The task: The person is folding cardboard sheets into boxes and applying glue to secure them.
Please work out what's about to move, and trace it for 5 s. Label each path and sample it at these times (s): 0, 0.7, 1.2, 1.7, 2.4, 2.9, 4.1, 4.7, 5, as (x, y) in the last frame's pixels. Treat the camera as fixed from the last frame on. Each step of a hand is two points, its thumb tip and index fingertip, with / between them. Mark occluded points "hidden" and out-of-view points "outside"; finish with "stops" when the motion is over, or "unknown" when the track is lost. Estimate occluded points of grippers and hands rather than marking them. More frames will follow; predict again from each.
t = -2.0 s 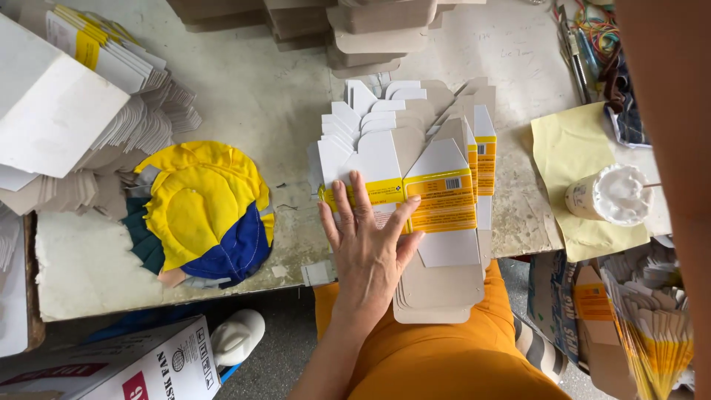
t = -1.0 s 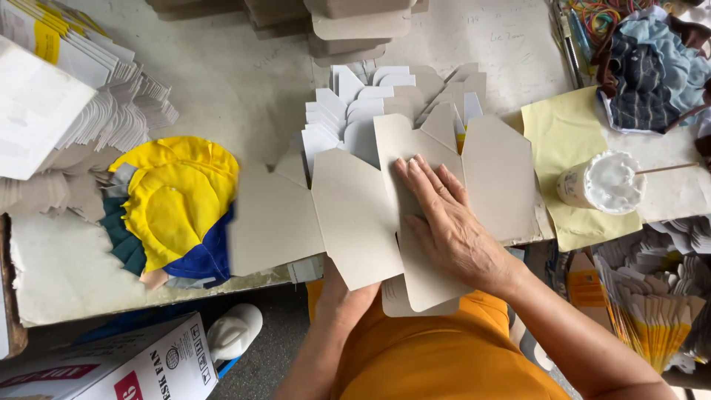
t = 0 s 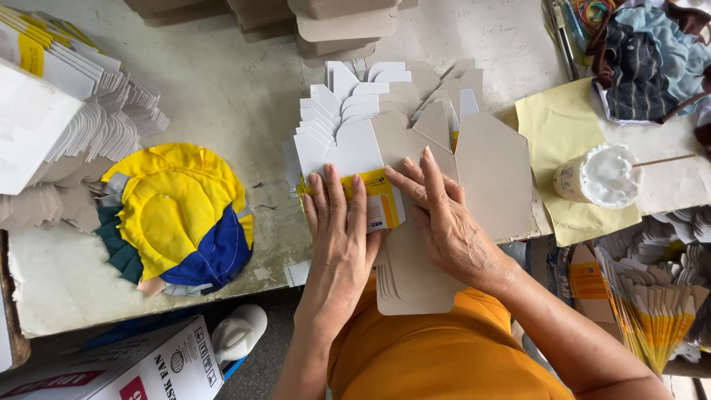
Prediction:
cardboard box blank with yellow band: (413, 202) (427, 213) (433, 210) (415, 207) (417, 208) (418, 207) (396, 212) stops
left hand: (383, 230)/(353, 176) (399, 249)/(375, 201) (401, 241)/(375, 192) (405, 242)/(372, 190) (406, 246)/(374, 191) (406, 245)/(372, 192) (383, 230)/(361, 182) stops
right hand: (416, 208)/(427, 154) (643, 190)/(606, 176) (562, 197)/(572, 155) (429, 204)/(410, 191) (433, 202)/(413, 190) (504, 222)/(489, 207) (416, 198)/(450, 148) (415, 196)/(445, 143) (412, 197)/(439, 143)

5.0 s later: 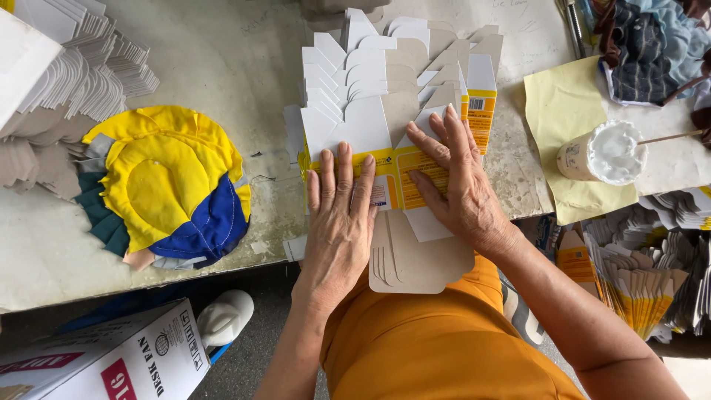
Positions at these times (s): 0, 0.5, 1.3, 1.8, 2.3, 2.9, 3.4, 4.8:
cardboard box blank with yellow band: hidden hidden hidden hidden hidden (389, 181) (417, 186) (423, 181)
left hand: (378, 210)/(366, 157) (361, 181)/(369, 133) (405, 194)/(404, 151) (411, 196)/(402, 151) (409, 198)/(399, 154) (363, 210)/(356, 190) (353, 205)/(325, 153) (400, 212)/(371, 161)
right hand: (414, 173)/(450, 113) (415, 174)/(433, 120) (422, 169)/(432, 113) unknown

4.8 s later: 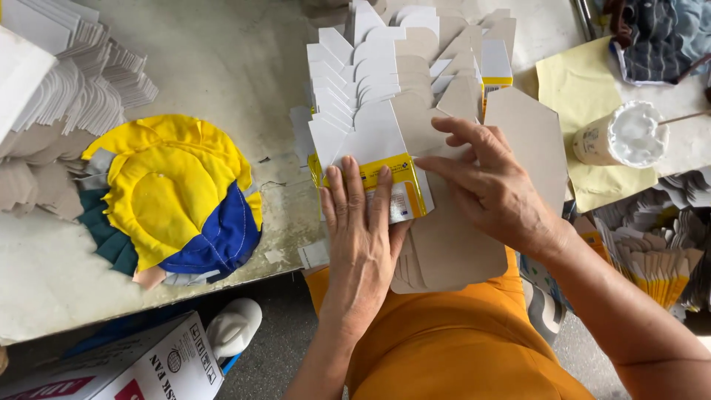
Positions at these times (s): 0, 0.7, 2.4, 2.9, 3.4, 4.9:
cardboard box blank with yellow band: (435, 187) (433, 187) (406, 192) (405, 195) (405, 195) (411, 191)
left hand: (412, 221)/(381, 169) (409, 220)/(381, 169) (407, 226)/(414, 187) (404, 223)/(413, 188) (403, 223)/(414, 189) (405, 226)/(386, 168)
right hand: (451, 176)/(421, 161) (457, 211)/(426, 187) (458, 137)/(454, 43) unknown

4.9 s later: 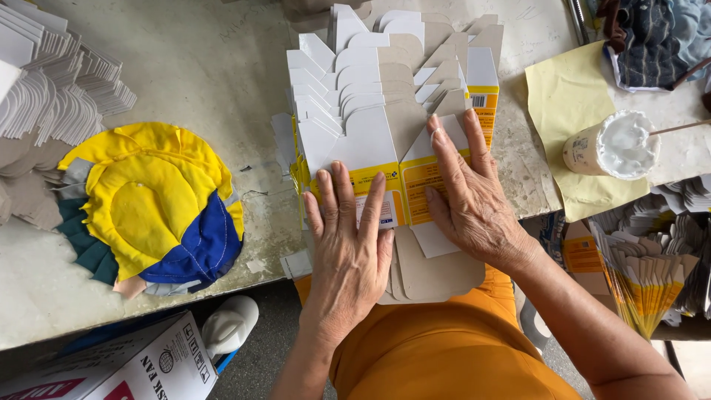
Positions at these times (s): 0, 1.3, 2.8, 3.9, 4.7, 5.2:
cardboard box blank with yellow band: hidden hidden (416, 189) (435, 186) (419, 182) (419, 184)
left hand: (394, 233)/(373, 175) (410, 229)/(407, 181) (388, 218)/(373, 165) (398, 218)/(388, 171) (396, 215)/(378, 164) (396, 216)/(377, 166)

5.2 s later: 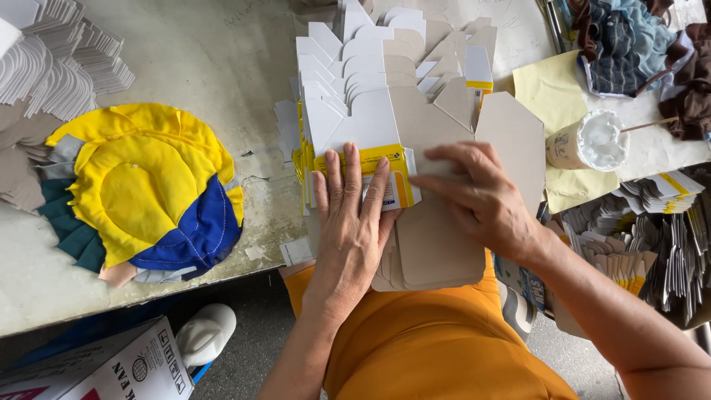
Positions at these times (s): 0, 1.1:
right hand: (444, 188)/(416, 175) (564, 191)/(670, 79)

